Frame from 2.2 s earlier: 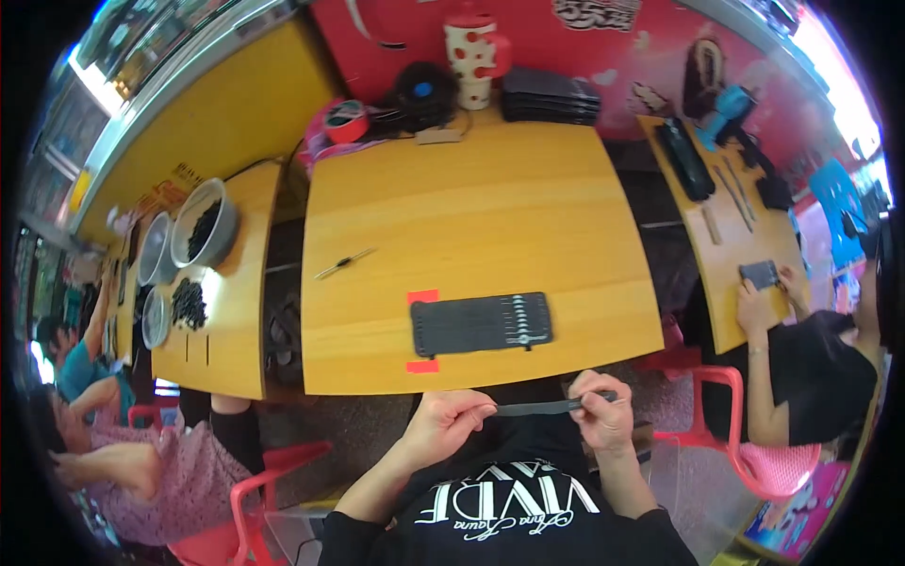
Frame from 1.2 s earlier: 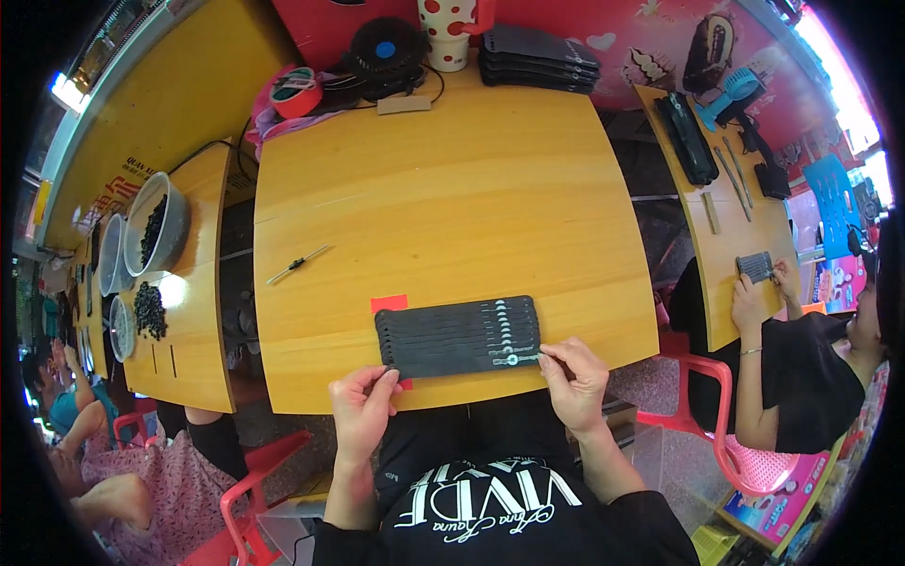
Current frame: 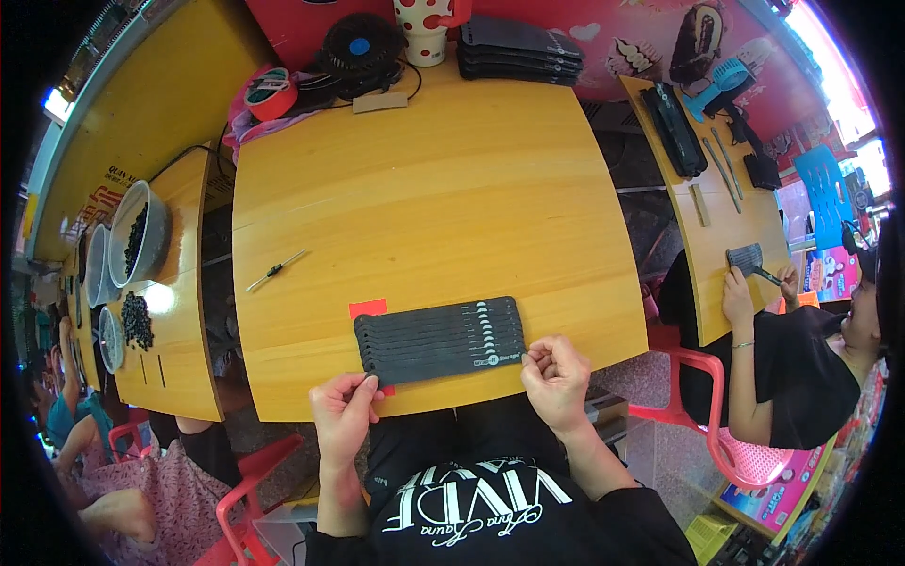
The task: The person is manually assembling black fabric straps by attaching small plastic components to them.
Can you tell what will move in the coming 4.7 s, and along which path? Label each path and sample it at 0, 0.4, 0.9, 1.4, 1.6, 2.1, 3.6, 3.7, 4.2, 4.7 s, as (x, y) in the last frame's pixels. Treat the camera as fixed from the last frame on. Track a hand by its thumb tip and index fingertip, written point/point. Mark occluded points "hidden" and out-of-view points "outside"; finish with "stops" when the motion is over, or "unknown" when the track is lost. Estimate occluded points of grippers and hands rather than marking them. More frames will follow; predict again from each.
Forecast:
left hand: (373, 379)/(379, 382) (373, 379)/(379, 383) (371, 380)/(377, 383) (380, 375)/(383, 381) (380, 375)/(380, 382) (376, 373)/(372, 382) (365, 379)/(343, 359) (419, 392)/(389, 342) (442, 373)/(401, 299) (406, 336)/(359, 281)
right hand: (528, 355)/(532, 352) (528, 355)/(534, 352) (527, 356)/(532, 355) (533, 355)/(538, 353) (533, 356)/(538, 354) (533, 356)/(538, 354) (531, 352)/(536, 349) (524, 343)/(528, 336) (469, 321)/(483, 272) (474, 274)/(492, 237)

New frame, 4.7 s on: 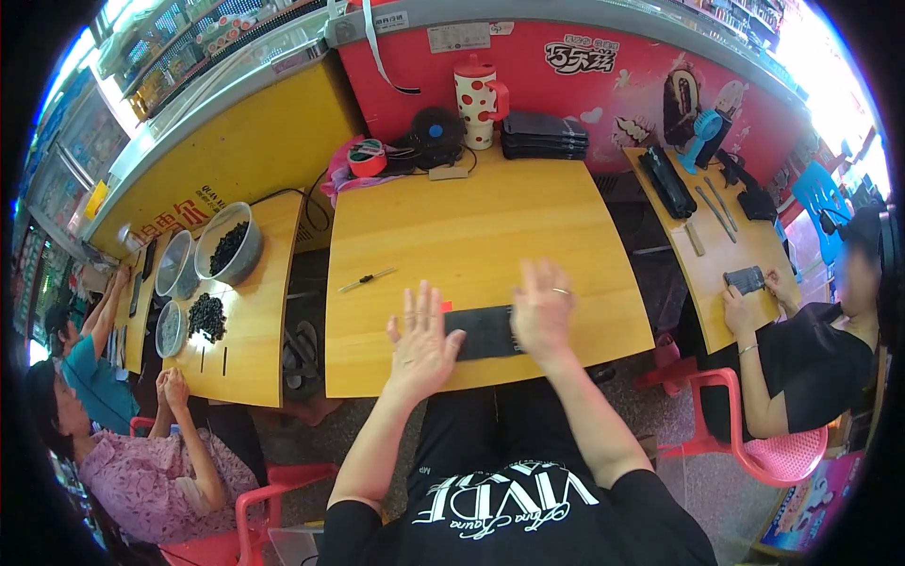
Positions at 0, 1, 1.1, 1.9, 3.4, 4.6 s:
sheet of overlapped black straps: (481, 333) (481, 333) (481, 333) (481, 333) (496, 333) (553, 308)
left hand: (461, 337)/(429, 293) (387, 345)/(358, 320) (380, 348)/(352, 325) (381, 343)/(359, 323) (436, 326)/(432, 331) (573, 265)/(572, 244)
right hand: (513, 292)/(525, 265) (586, 287)/(587, 278) (586, 288)/(586, 281) (572, 286)/(573, 282) (565, 307)/(565, 302) (533, 384)/(530, 367)

